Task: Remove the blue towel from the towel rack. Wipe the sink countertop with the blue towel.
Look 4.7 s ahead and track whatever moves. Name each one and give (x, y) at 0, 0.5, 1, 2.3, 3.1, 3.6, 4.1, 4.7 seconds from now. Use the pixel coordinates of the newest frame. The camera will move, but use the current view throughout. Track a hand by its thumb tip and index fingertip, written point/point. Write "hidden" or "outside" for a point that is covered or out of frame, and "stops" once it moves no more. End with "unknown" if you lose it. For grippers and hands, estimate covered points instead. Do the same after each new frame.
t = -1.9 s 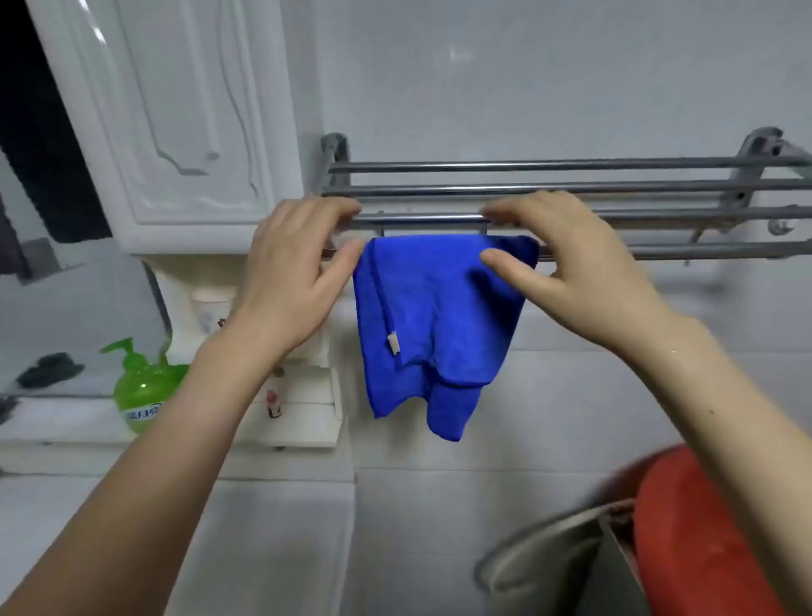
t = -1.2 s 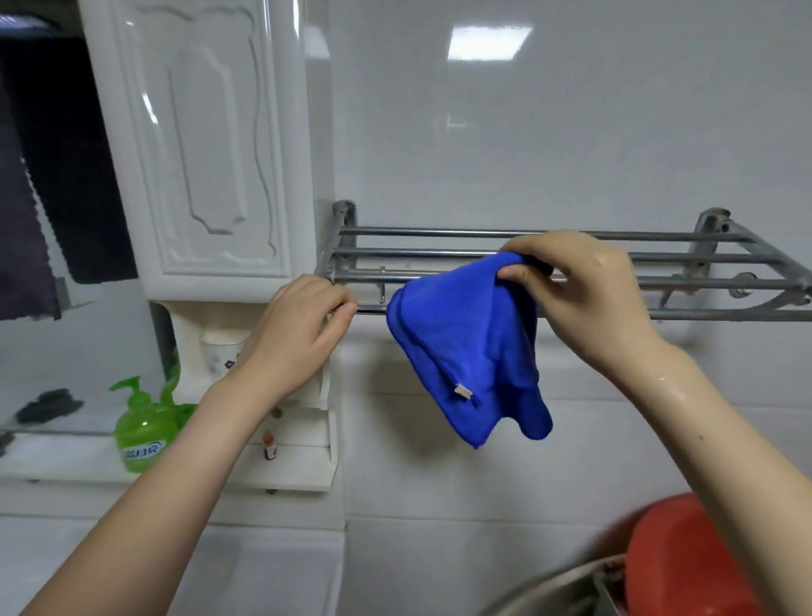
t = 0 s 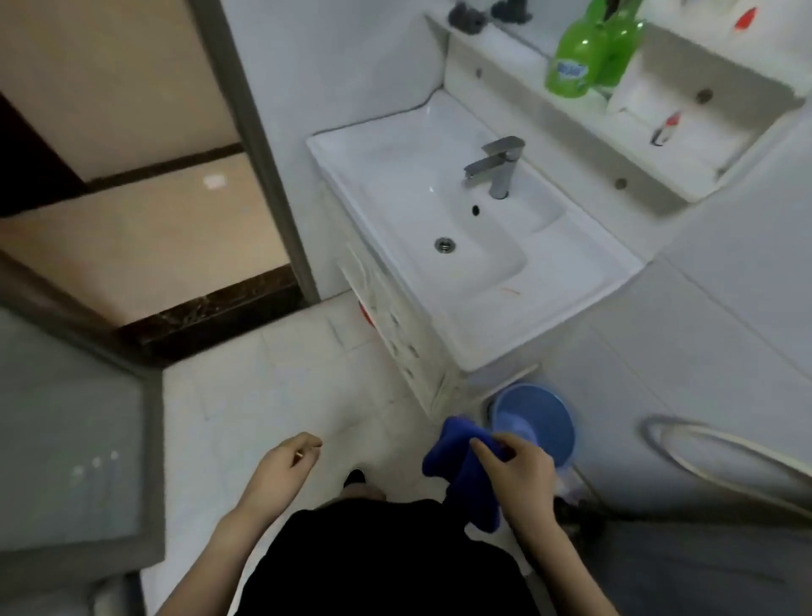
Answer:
blue towel: (464, 467) (287, 422) (308, 360) (268, 170) (328, 133) (338, 144) (332, 160) (348, 182)
left hand: (317, 451)/(328, 453) (99, 553)/(115, 546) (91, 413)/(103, 406) (206, 151)/(205, 147) (318, 131)/(348, 119) (331, 142)/(354, 133) (330, 129)/(328, 142) (354, 154)/(362, 154)
right hand: (472, 442)/(475, 442) (295, 407)/(299, 406) (305, 337)/(306, 337) (268, 159)/(265, 156) (328, 119)/(325, 113) (340, 126)/(339, 125) (354, 139)/(349, 144) (369, 169)/(372, 166)

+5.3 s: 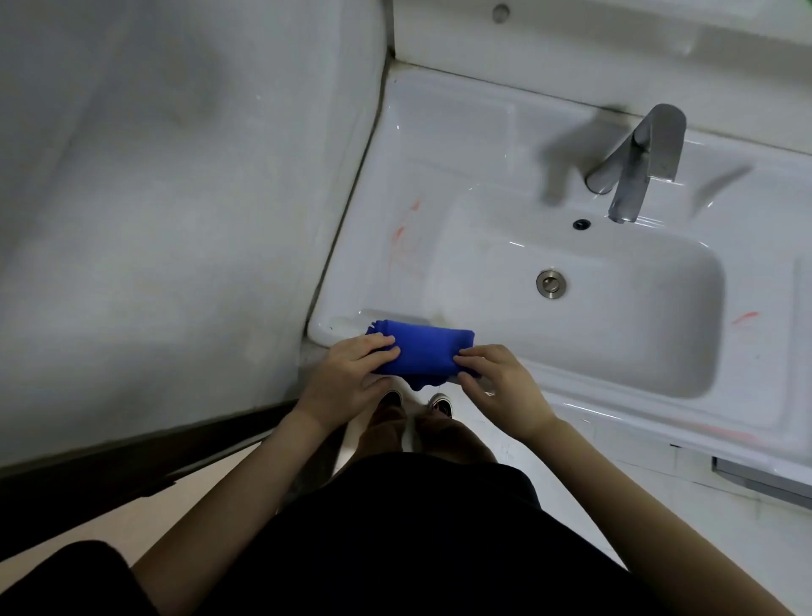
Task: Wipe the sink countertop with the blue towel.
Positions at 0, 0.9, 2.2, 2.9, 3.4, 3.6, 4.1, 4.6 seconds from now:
blue towel: (422, 352) (427, 321) (422, 215) (403, 213) (414, 163) (438, 158) (458, 170) (420, 250)
left hand: (386, 384)/(392, 351) (356, 287)/(355, 252) (356, 322)/(358, 316) stops
right hand: (464, 377)/(459, 364) (429, 311)/(446, 310) (416, 210)/(428, 196) (391, 204)/(406, 193) (404, 149)/(420, 135) (434, 152)/(443, 137) (449, 165)/(462, 162) (411, 247)/(418, 235)

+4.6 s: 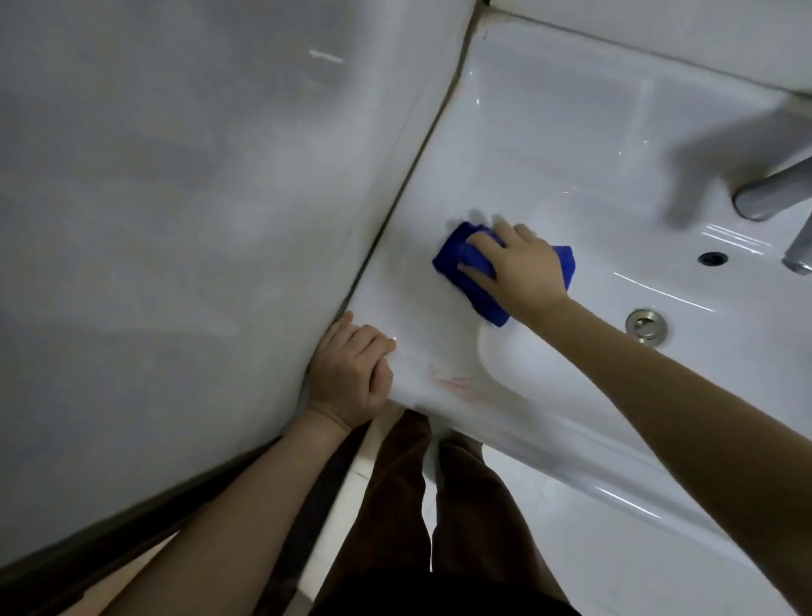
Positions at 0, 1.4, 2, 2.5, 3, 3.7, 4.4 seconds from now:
blue towel: (482, 267) (599, 464) (596, 464) (703, 516) (741, 532) (593, 463) (583, 461)
left hand: (378, 353)/(386, 345) (372, 349)/(381, 346) (373, 352)/(382, 345) (395, 368)/(391, 370) (408, 370)/(399, 374) (405, 371)/(396, 374) (411, 376)/(400, 376)
right hand: (471, 262)/(483, 247) (586, 437)/(598, 442) (593, 436)/(608, 465) (712, 492)/(718, 519) (753, 511)/(757, 529) (587, 454)/(604, 463) (574, 447)/(593, 461)

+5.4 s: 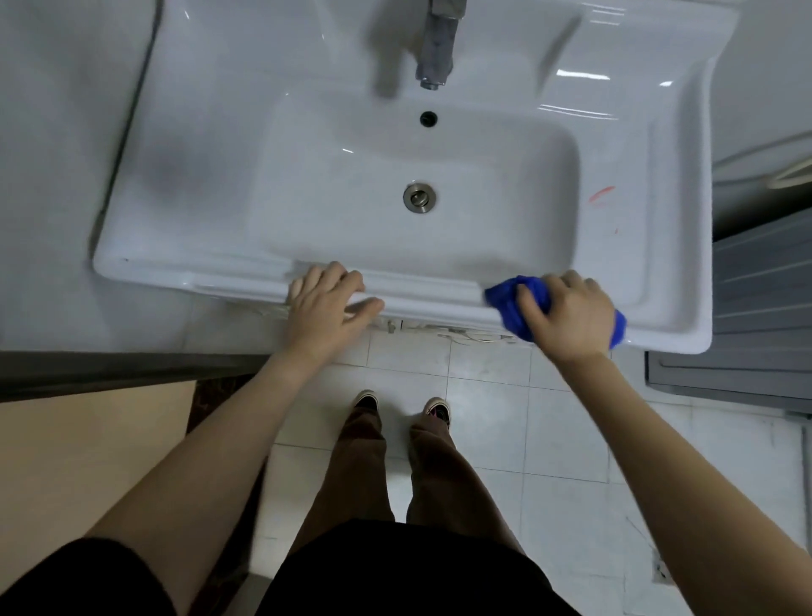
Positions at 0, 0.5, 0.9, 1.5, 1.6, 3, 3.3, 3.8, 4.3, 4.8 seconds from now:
blue towel: (535, 305) (468, 301) (573, 310) (626, 318) (581, 310) (637, 323) (660, 259) (682, 259) (687, 230) (682, 192)
left hand: (376, 305)/(356, 300) (384, 302)/(356, 298) (384, 303)/(358, 300) (383, 302)/(358, 298) (383, 300)/(360, 298) (582, 314)/(558, 317) (576, 313)/(555, 319) (575, 308)/(557, 316) (576, 310)/(558, 319) (569, 301)/(556, 310)
right hand: (529, 286)/(543, 303) (455, 288)/(474, 295) (570, 289)/(582, 311) (627, 296)/(636, 322) (575, 292)/(588, 312) (630, 309)/(644, 320) (647, 238)/(668, 250) (675, 251)/(704, 235) (687, 212)/(718, 210) (693, 163)/(705, 179)

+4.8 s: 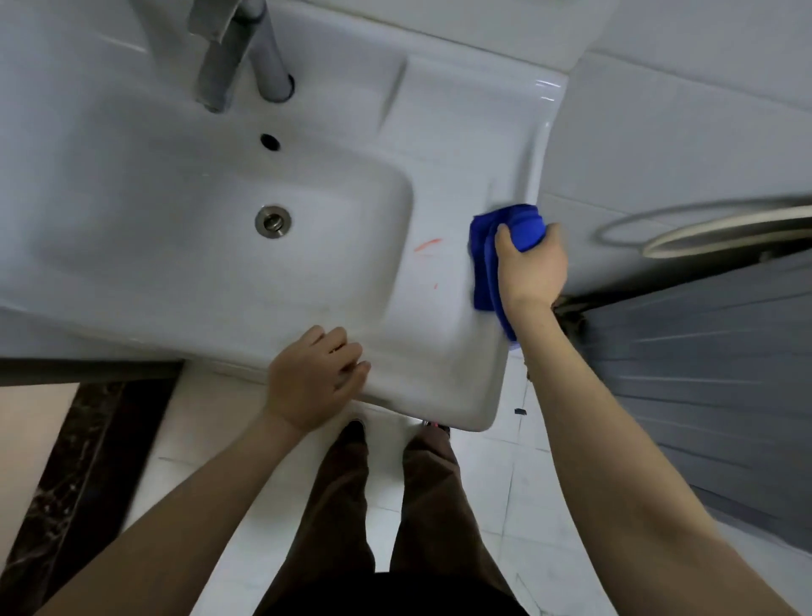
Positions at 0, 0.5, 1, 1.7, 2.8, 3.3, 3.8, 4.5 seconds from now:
blue towel: (500, 254) (496, 238) (498, 234) (499, 242) (488, 315) (501, 237) (444, 212) (417, 338)
left hand: (358, 358)/(343, 366) (357, 355)/(345, 364) (356, 353)/(346, 364) (348, 359)/(343, 375) (414, 374)/(411, 388) (415, 373)/(414, 390) (372, 367)/(373, 376) (373, 368)/(373, 371)
right hand: (505, 226)/(526, 244) (496, 216)/(505, 215) (499, 216)/(509, 208) (497, 226)/(509, 218) (477, 312)/(484, 291) (486, 253)/(505, 211) (426, 206)/(430, 172) (418, 344)/(393, 317)

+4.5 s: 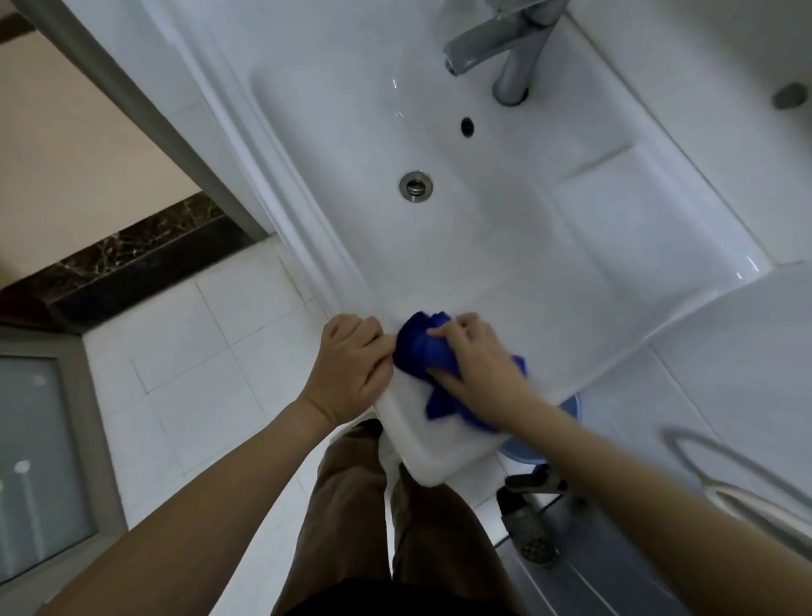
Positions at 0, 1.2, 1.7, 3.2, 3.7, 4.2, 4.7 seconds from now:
blue towel: (439, 362) (525, 273) (478, 292) (462, 350) (524, 337) (510, 450) (299, 548)
left hand: (385, 350)/(382, 353) (383, 344)/(380, 351) (382, 343)/(381, 350) (383, 345)/(382, 347) (383, 354)/(378, 359) (316, 413)/(342, 391) outside
right hand: (435, 367)/(435, 328) (512, 259)/(541, 237) (464, 278)/(486, 254) (447, 353)/(463, 317) (507, 332)/(528, 303) (490, 421)/(504, 388) (261, 534)/(261, 498)

